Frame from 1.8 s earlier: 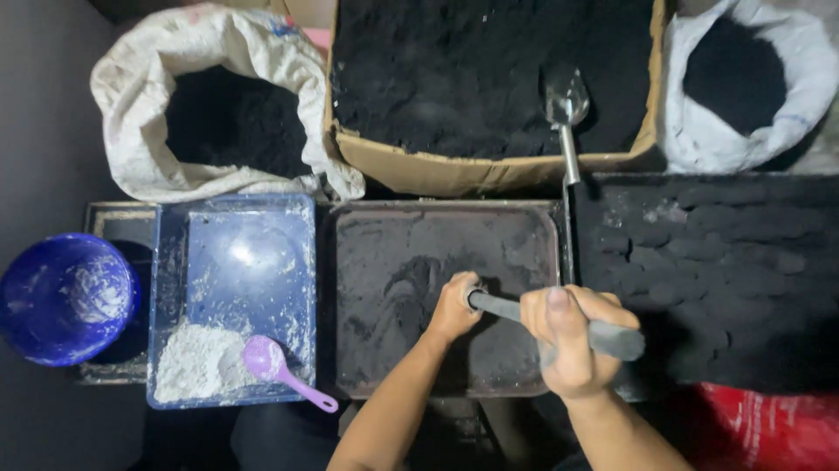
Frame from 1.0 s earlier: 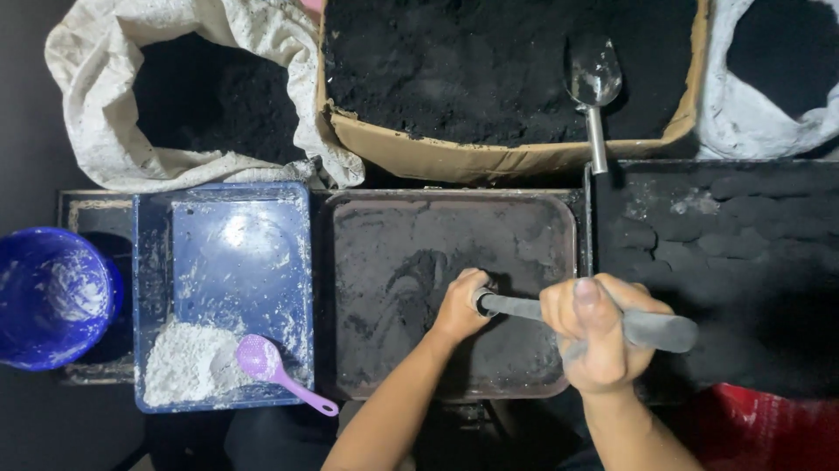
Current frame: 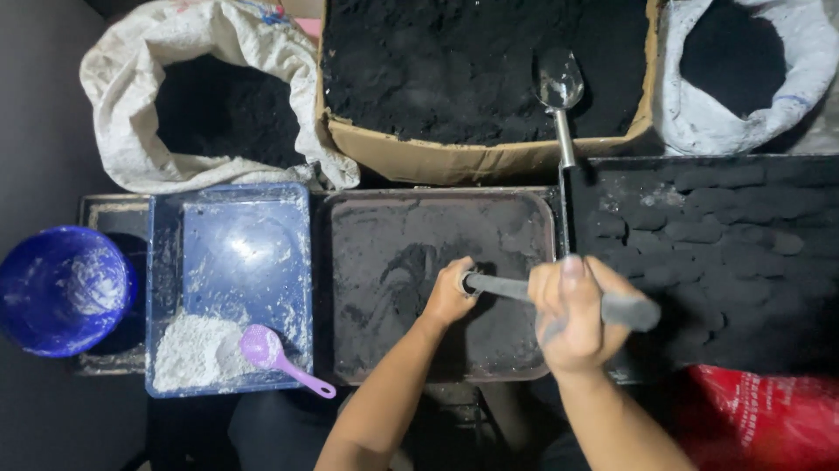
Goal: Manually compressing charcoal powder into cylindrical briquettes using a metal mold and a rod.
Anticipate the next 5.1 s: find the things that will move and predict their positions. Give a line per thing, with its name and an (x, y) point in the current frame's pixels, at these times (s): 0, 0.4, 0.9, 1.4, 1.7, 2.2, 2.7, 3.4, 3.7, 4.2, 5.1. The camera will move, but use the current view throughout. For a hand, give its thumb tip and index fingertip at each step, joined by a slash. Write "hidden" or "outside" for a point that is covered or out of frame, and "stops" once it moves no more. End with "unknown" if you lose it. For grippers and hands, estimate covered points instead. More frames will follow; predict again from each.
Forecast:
long gray rod: (540, 294) (513, 266) (516, 305) (536, 318) (517, 279) (517, 280) (517, 315) (519, 276) (515, 272) (525, 277) (527, 264)
right hand: (566, 260)/(559, 316) (511, 239)/(533, 287) (549, 306)/(556, 301) (535, 288)/(550, 342) (517, 242)/(547, 301) (536, 258)/(525, 301) (539, 277)/(519, 342) (522, 233)/(535, 298) (512, 239)/(525, 299) (544, 243)/(528, 292) (542, 220)/(541, 281)

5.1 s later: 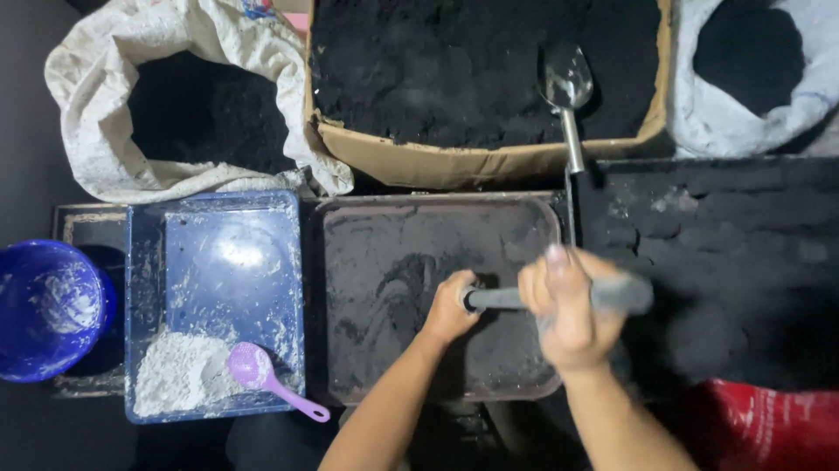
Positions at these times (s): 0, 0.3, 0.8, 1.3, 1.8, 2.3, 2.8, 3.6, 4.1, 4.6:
long gray rod: (537, 297) (539, 305) (539, 307) (526, 315) (508, 303) (542, 334) (532, 305) (545, 347) (533, 333) (512, 344)
right hand: (555, 248)/(554, 316) (579, 266)/(558, 319) (583, 243)/(553, 311) (526, 278)/(541, 350) (498, 272)/(517, 326) (566, 284)/(552, 355) (550, 253)/(557, 321) (582, 298)/(555, 356) (536, 275)/(544, 350) (532, 339)/(539, 342)

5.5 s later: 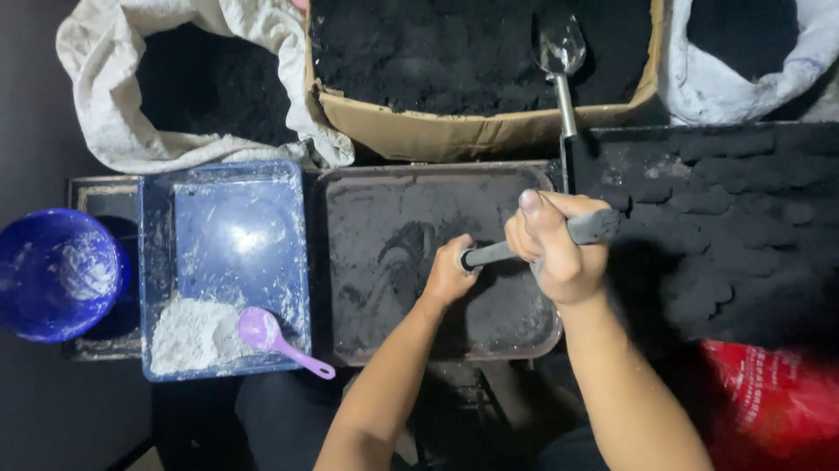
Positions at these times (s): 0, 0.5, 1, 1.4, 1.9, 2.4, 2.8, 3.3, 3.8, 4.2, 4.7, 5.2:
long gray rod: (524, 245) (521, 229) (523, 259) (579, 259) (626, 259) (532, 301) (517, 303) (523, 307) (513, 307) (562, 363) (570, 400) (569, 399)
metal tube mold: (467, 260) (469, 262) (469, 260) (465, 259) (467, 262) (479, 261) (454, 255) (432, 314) (406, 376) (417, 335) (487, 268) (499, 271)
left hand: (478, 264)/(474, 251) (478, 265)/(476, 254) (474, 264)/(474, 257) (475, 263)/(474, 245) (483, 259)/(477, 251) (488, 256)/(476, 258) (481, 255)/(462, 278) (444, 291)/(444, 304) (420, 359)/(415, 365) (436, 320)/(430, 326) (502, 252)/(496, 267) (517, 259)/(507, 265)
right hand: (525, 191)/(543, 257) (533, 190)/(545, 246) (552, 233)/(541, 268) (621, 217)/(605, 283) (629, 317)/(622, 305) (497, 362)/(514, 365) (490, 376)/(501, 360) (510, 387)/(498, 358) (500, 333)/(508, 331) (560, 380)/(569, 370) outside/(605, 461) (594, 467)/outside

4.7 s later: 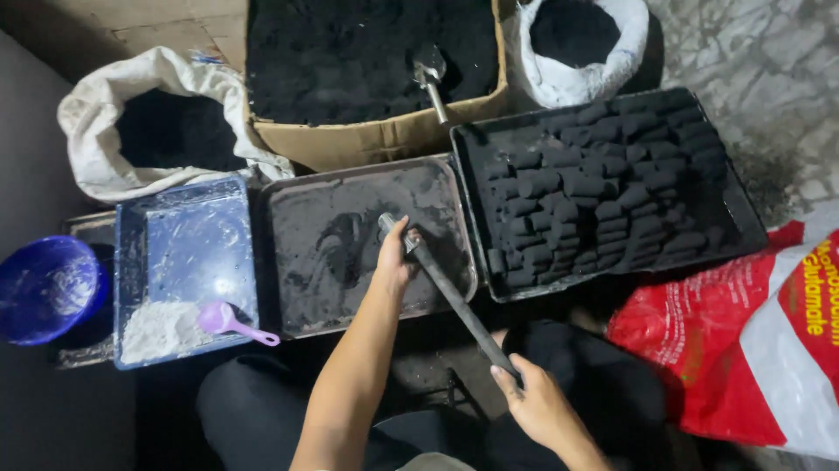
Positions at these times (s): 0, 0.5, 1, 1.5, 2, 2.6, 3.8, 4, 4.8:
long gray rod: (464, 311) (464, 312) (464, 310) (462, 313) (457, 312) (451, 313) (448, 316) (449, 320) (455, 329)
metal tube mold: (399, 232) (404, 227) (408, 227) (412, 224) (410, 225) (406, 223) (408, 223) (412, 231) (421, 242)
left hand: (408, 216)/(406, 230) (415, 215)/(410, 223) (421, 221)/(414, 225) (427, 221)/(422, 224) (423, 222)/(418, 226) (421, 222)/(413, 228) (423, 225)/(418, 226) (427, 233)/(419, 232) (438, 245)/(435, 243)
right hand: (495, 370)/(505, 363) (489, 362)/(501, 381) (490, 362)/(498, 375) (480, 355)/(485, 364) (474, 354)/(474, 366) (465, 351)/(467, 360) (458, 352)/(462, 369) (459, 350)/(470, 349) (457, 345)/(459, 353)

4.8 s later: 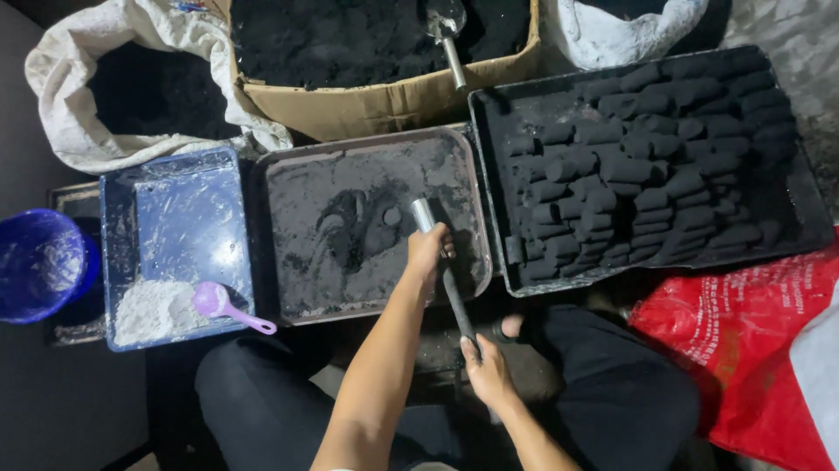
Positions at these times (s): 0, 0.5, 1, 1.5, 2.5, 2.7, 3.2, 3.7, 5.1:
long gray rod: (463, 321) (461, 320) (464, 315) (467, 309) (419, 290) (404, 251) (314, 254) (304, 239) (305, 252)
metal tube mold: (429, 226) (424, 227) (433, 232) (451, 258) (276, 209) (281, 216) (273, 214) (268, 220) (268, 220)
cylindrical charcoal briquette: hidden hidden (418, 196) (423, 194) (423, 194) (423, 194) (423, 194) (423, 194) (440, 174)
left hand: (447, 229)/(444, 227) (443, 230)/(439, 227) (451, 238)/(450, 238) (473, 261)/(460, 263) (290, 212)/(280, 217) (293, 226)/(269, 221) (276, 229)/(259, 216) (316, 231)/(298, 203) (376, 293)/(366, 265)
right hand: (464, 339)/(466, 345) (461, 337)/(462, 354) (463, 327)/(472, 321) (464, 315)/(472, 320) (434, 334)/(446, 339) (411, 299)/(429, 291) (296, 280)/(318, 271) (318, 295)/(323, 303) (424, 185)/(441, 169)

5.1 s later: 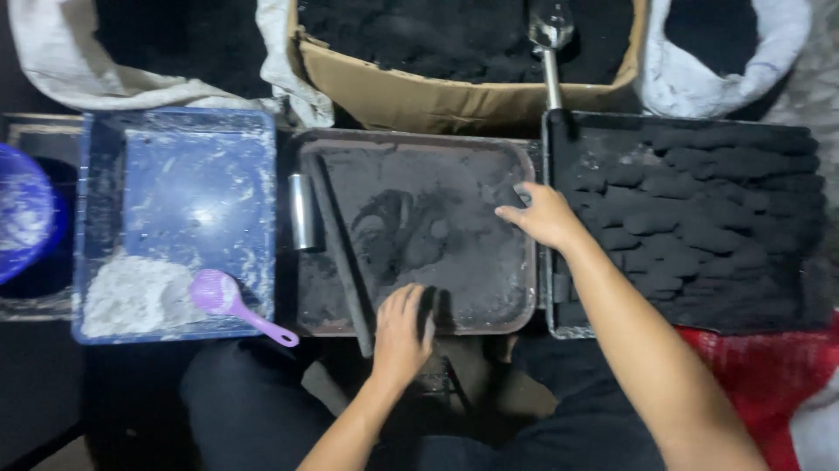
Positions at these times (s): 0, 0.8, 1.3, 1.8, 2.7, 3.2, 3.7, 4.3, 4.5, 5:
cylindrical charcoal briquette: (514, 200) (646, 160) (630, 140) (625, 146) (615, 147) (613, 145) (623, 142) stops
left hand: (428, 319)/(422, 287) (439, 319)/(435, 287) (437, 322)/(436, 289) (442, 307)/(441, 284) stops
right hand: (502, 212)/(517, 195) (634, 175)/(640, 146) (631, 155)/(626, 126) (624, 158)/(617, 133) (621, 157)/(609, 136) (619, 156)/(608, 138) (632, 123)/(609, 127) (625, 128)/(607, 130) stops

